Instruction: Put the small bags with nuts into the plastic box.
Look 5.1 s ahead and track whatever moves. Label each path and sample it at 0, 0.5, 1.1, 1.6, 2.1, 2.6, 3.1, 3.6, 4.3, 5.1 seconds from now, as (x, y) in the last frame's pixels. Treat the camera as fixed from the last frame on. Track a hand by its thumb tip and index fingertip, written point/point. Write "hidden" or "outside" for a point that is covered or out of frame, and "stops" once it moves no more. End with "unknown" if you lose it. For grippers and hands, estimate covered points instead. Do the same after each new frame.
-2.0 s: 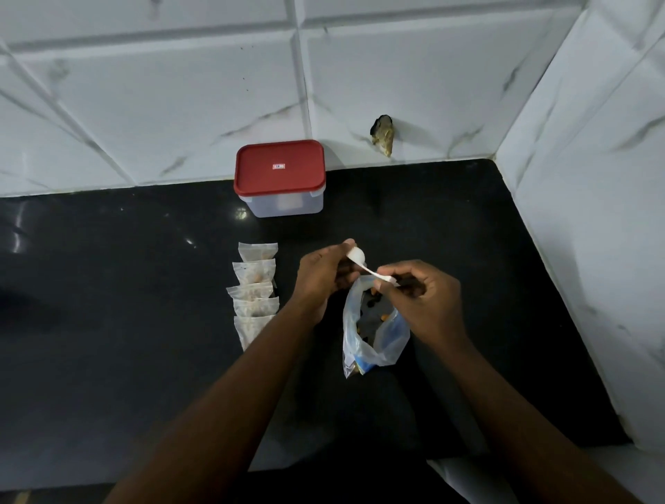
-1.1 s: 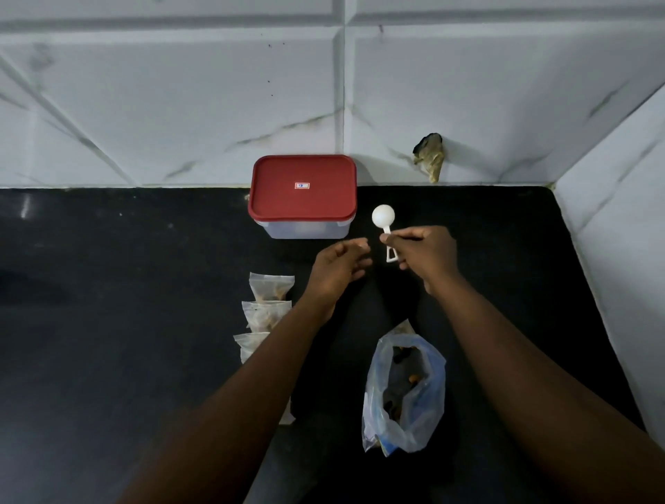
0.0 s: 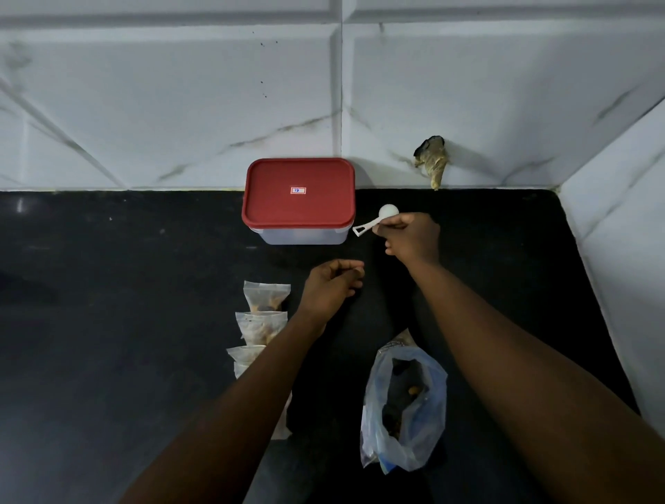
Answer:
large blue-zip bag with nuts: (403, 405) (403, 405) (401, 405) (403, 407) (402, 408) (399, 405) (408, 403) (400, 404) (398, 420) (383, 420)
left hand: (358, 269)/(364, 263) (389, 331)/(384, 321) (390, 392)/(377, 369) (387, 379)/(389, 376) (377, 385)/(378, 371) (355, 367)/(350, 360) (373, 407)/(376, 394) (372, 406)/(377, 387) (370, 381)/(376, 387) (347, 373)/(353, 375)
right hand: (376, 229)/(382, 225) (418, 329)/(422, 318) (420, 385)/(431, 376) (429, 397)/(429, 386) (434, 407)/(433, 390) (440, 385)/(446, 381) (443, 420)/(443, 384) (430, 424)/(432, 390) (448, 396)/(423, 408) (418, 410)/(437, 415)

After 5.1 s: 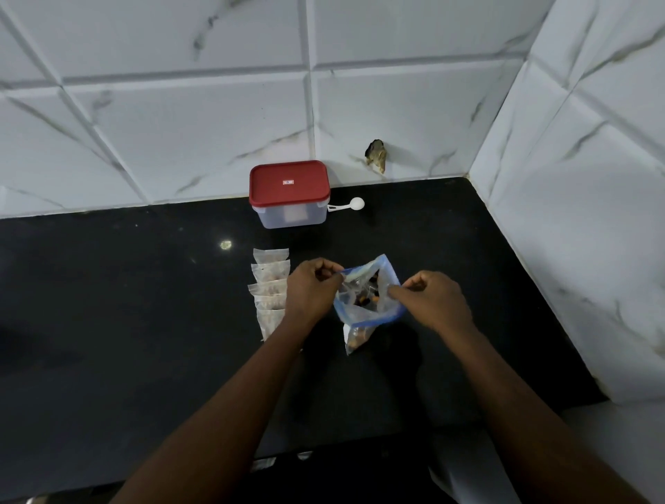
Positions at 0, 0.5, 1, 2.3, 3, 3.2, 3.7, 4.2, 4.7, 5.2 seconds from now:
large blue-zip bag with nuts: (367, 301) (363, 305) (362, 303) (361, 278) (364, 279) (367, 272) (365, 284) (366, 305) (373, 292) (373, 282)
left hand: (338, 276)/(342, 273) (354, 268)/(362, 261) (352, 288)/(341, 267) (311, 265)/(313, 265) (305, 259)/(308, 258) (311, 252)/(316, 255) (351, 240)/(361, 242) (388, 261)/(404, 256) (394, 250)/(400, 253) (398, 237)/(406, 236)
right hand: (388, 289)/(401, 292) (382, 274)/(386, 262) (381, 294)/(381, 285) (406, 261)/(407, 255) (408, 259)/(405, 257) (404, 259)/(403, 255) (411, 272)/(404, 264) (412, 275)/(401, 262) (415, 258)/(413, 251) (420, 242)/(416, 234)

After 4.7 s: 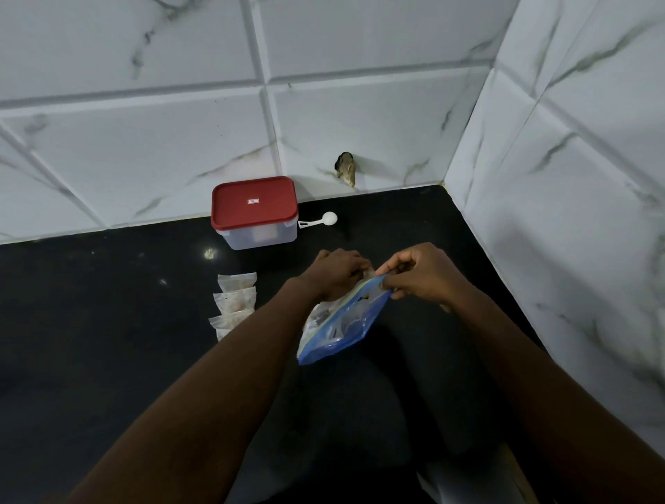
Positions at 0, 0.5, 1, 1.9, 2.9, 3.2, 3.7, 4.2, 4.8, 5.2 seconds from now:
large blue-zip bag with nuts: (343, 320) (342, 310) (353, 304) (344, 303) (344, 277) (343, 281) (343, 267) (347, 308) (350, 319) (360, 320)
left hand: (364, 272)/(371, 274) (367, 259)/(376, 257) (368, 282)/(364, 262) (356, 269)/(360, 266) (296, 266)/(303, 257) (301, 260)/(310, 254) (296, 272)/(303, 267) (323, 320)/(325, 319) (313, 302)/(314, 301) (302, 294)/(299, 297)
right hand: (383, 284)/(381, 277) (388, 267)/(383, 259) (381, 271)/(376, 250) (379, 270)/(371, 250) (376, 263)/(372, 237) (360, 258)/(352, 250) (374, 258)/(360, 248) (369, 314)/(368, 305) (350, 330)/(348, 306) (318, 366)/(314, 350)

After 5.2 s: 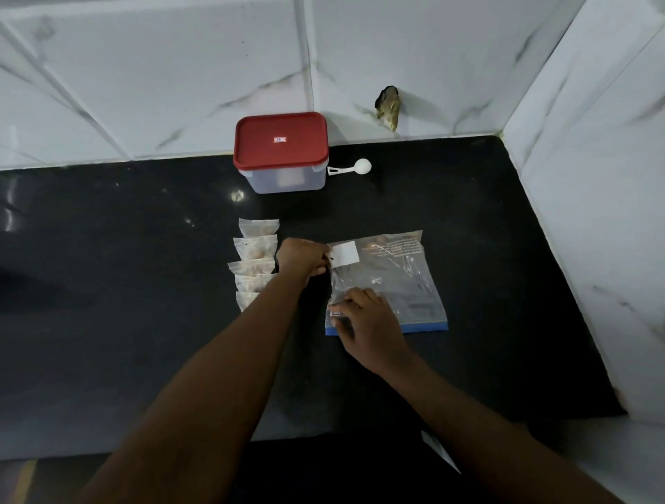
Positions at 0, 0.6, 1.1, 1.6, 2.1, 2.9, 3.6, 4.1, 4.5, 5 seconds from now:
large blue-zip bag with nuts: (386, 282) (383, 281) (375, 282) (376, 282) (377, 277) (376, 275) (374, 267) (374, 260) stops
left hand: (326, 247)/(322, 250) (326, 236)/(323, 230) (367, 295)/(362, 263) (369, 311)/(365, 280) (371, 338)/(368, 315) (364, 315)/(364, 301) (354, 295)/(356, 288) (349, 271)/(350, 261) (345, 281)/(344, 271) (348, 266)/(347, 252)
right hand: (337, 323)/(333, 307) (345, 325)/(340, 314) (380, 288)/(390, 260) (390, 300)/(391, 269) (398, 324)/(394, 315) (405, 321)/(399, 308) (401, 284)/(402, 283) (406, 265)/(408, 262) (405, 280)/(405, 268) (408, 255)/(411, 250)

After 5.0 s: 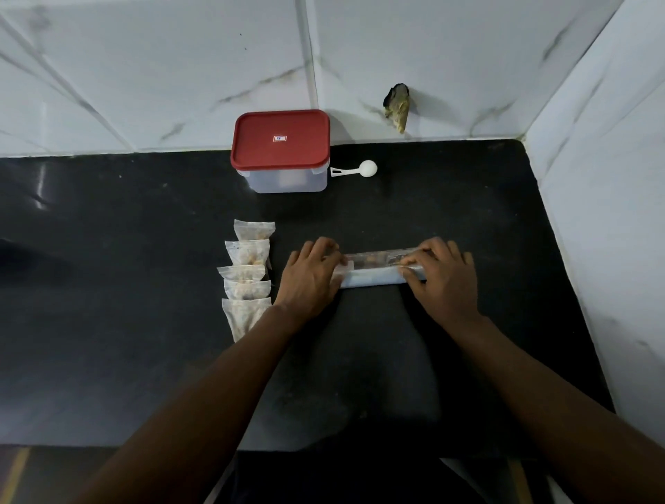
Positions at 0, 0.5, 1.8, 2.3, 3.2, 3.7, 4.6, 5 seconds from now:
large blue-zip bag with nuts: (372, 268) (375, 263) (418, 284) (450, 292) (473, 278) stops
clear plastic box: (284, 177) (284, 177) (284, 177) (284, 177) (288, 177) (289, 177) (362, 290) (350, 303)
red box lid: (281, 139) (281, 139) (281, 139) (281, 139) (281, 138) (284, 137) (365, 251) (360, 264)
left hand: (343, 276)/(343, 260) (351, 280)/(358, 260) (405, 265)/(424, 250) (455, 275)/(477, 264) (240, 146)/(233, 137) (226, 149)/(244, 143) (299, 256)/(313, 240) (310, 299)/(313, 267)
right hand: (407, 269)/(411, 263) (400, 280)/(398, 263) (427, 296)/(439, 286) (456, 299)/(477, 296) (322, 144)/(337, 143) (319, 132)/(322, 133) (415, 259)/(423, 248) (359, 292)/(378, 245)

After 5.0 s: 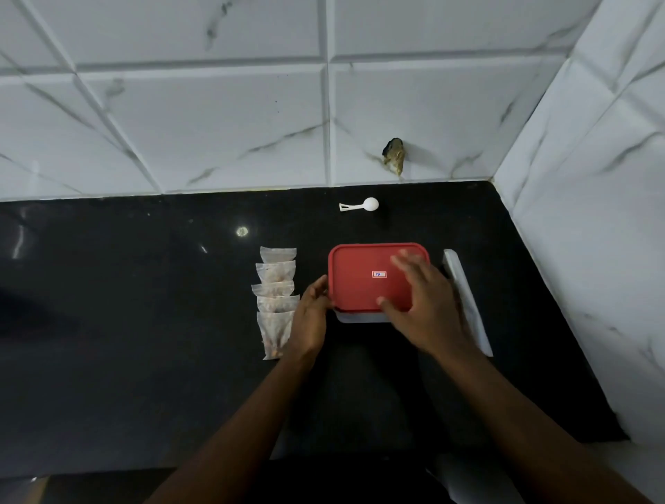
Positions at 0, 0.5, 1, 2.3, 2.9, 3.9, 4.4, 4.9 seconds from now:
clear plastic box: (369, 314) (384, 309) (372, 312) (376, 292) (377, 282) stops
red box lid: (378, 276) (382, 277) (380, 271) (380, 257) (417, 225) (362, 239) stops
left hand: (338, 307)/(336, 282) (351, 321)/(334, 283) (350, 314)/(333, 286) (365, 315)/(337, 282) (364, 317)/(337, 285) (363, 322)/(335, 290) stops
right hand: (382, 296)/(395, 257) (330, 312)/(338, 270) (334, 294)/(336, 274) (421, 278)/(409, 255) (450, 214)/(447, 200) (383, 226)/(388, 219) (381, 230)/(387, 223) (390, 221)/(393, 217)

